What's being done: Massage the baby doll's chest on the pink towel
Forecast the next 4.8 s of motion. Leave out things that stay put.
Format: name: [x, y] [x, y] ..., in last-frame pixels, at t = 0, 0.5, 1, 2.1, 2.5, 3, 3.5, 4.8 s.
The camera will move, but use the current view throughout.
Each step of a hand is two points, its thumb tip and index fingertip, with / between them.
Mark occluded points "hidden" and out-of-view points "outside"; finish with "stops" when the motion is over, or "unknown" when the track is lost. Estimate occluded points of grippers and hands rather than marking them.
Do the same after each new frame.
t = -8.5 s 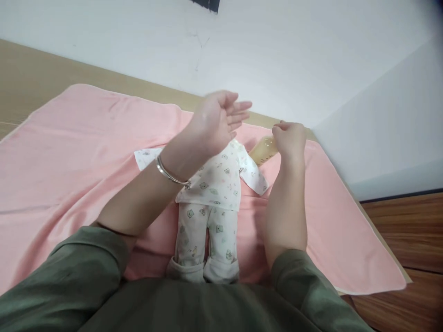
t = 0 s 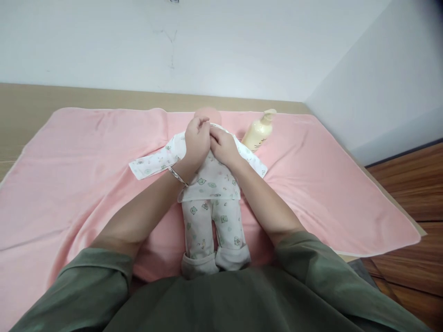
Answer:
left hand: [206, 121]/[206, 123] [200, 137]/[205, 133] [195, 137]/[200, 137] [193, 137]/[199, 135] [192, 137]/[199, 136] [205, 143]/[203, 145] [202, 141]/[202, 142] [201, 139]/[200, 138]
right hand: [206, 137]/[196, 134] [208, 138]/[199, 131] [199, 149]/[196, 134] [202, 147]/[201, 132] [204, 146]/[196, 133] [211, 139]/[215, 130] [208, 142]/[206, 133] [207, 144]/[206, 131]

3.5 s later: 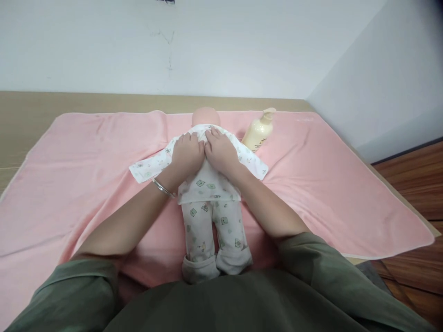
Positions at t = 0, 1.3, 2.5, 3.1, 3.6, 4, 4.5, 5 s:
right hand: [207, 143]/[205, 134] [206, 145]/[205, 132] [207, 146]/[209, 148] [208, 141]/[210, 130] [209, 141]/[211, 134] [208, 142]/[212, 143] [208, 141]/[211, 137] [208, 142]/[212, 136]

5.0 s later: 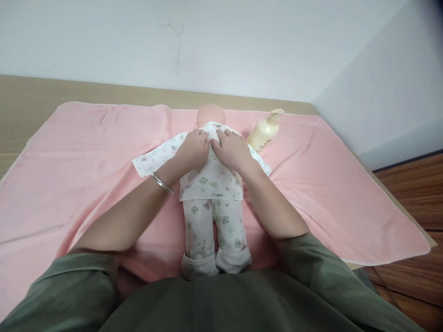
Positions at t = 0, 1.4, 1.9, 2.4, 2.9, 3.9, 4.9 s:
left hand: [205, 141]/[208, 147] [204, 137]/[203, 130] [203, 137]/[203, 129] unknown
right hand: [213, 139]/[216, 134] [212, 139]/[209, 134] [211, 139]/[209, 128] [214, 136]/[221, 131] [214, 143]/[216, 151] [215, 142]/[218, 148] [213, 137]/[217, 131]

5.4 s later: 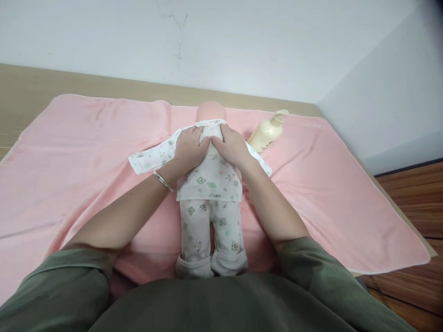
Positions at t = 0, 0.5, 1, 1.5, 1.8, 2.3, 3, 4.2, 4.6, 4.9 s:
left hand: [206, 137]/[205, 132] [206, 137]/[206, 132] [206, 141]/[210, 141] [204, 138]/[205, 141] [204, 139]/[204, 131] [205, 141]/[206, 132] [204, 140]/[203, 132] [205, 139]/[204, 128] [207, 142]/[207, 135] [205, 137]/[204, 133]
right hand: [213, 136]/[215, 129] [213, 135]/[216, 129] [214, 136]/[215, 133] [213, 140]/[213, 139] [214, 139]/[215, 125] [215, 138]/[215, 131] [213, 142]/[213, 139] [213, 135]/[218, 125] [214, 137]/[215, 135] [215, 142]/[213, 143]

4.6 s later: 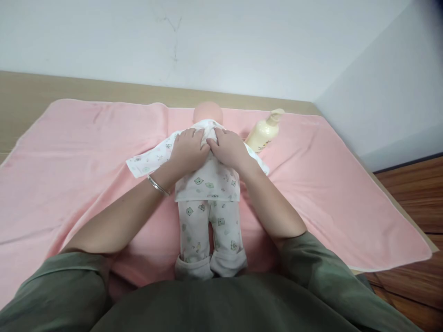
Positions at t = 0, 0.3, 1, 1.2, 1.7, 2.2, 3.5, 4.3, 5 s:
left hand: [204, 144]/[204, 137] [202, 139]/[201, 135] [200, 141]/[202, 144] [200, 140]/[201, 140] [201, 137]/[200, 132] [203, 142]/[202, 145] [202, 139]/[202, 140] [202, 137]/[202, 139] [202, 137]/[199, 129]
right hand: [210, 139]/[212, 137] [212, 144]/[211, 145] [210, 142]/[211, 142] [212, 142]/[210, 145] [211, 136]/[213, 138] [211, 137]/[215, 139] [210, 140]/[209, 142] [211, 143]/[212, 147] [210, 135]/[212, 133]

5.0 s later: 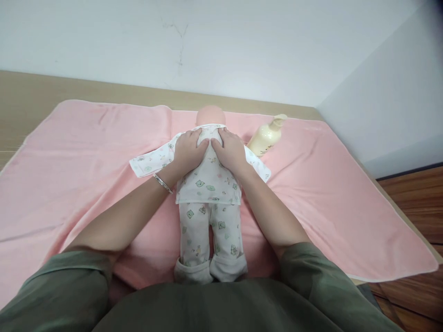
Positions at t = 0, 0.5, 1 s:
left hand: [205, 139]/[203, 131] [209, 144]/[212, 135] [204, 138]/[207, 141]
right hand: [213, 138]/[215, 136] [214, 138]/[217, 132] [207, 151]/[199, 133]

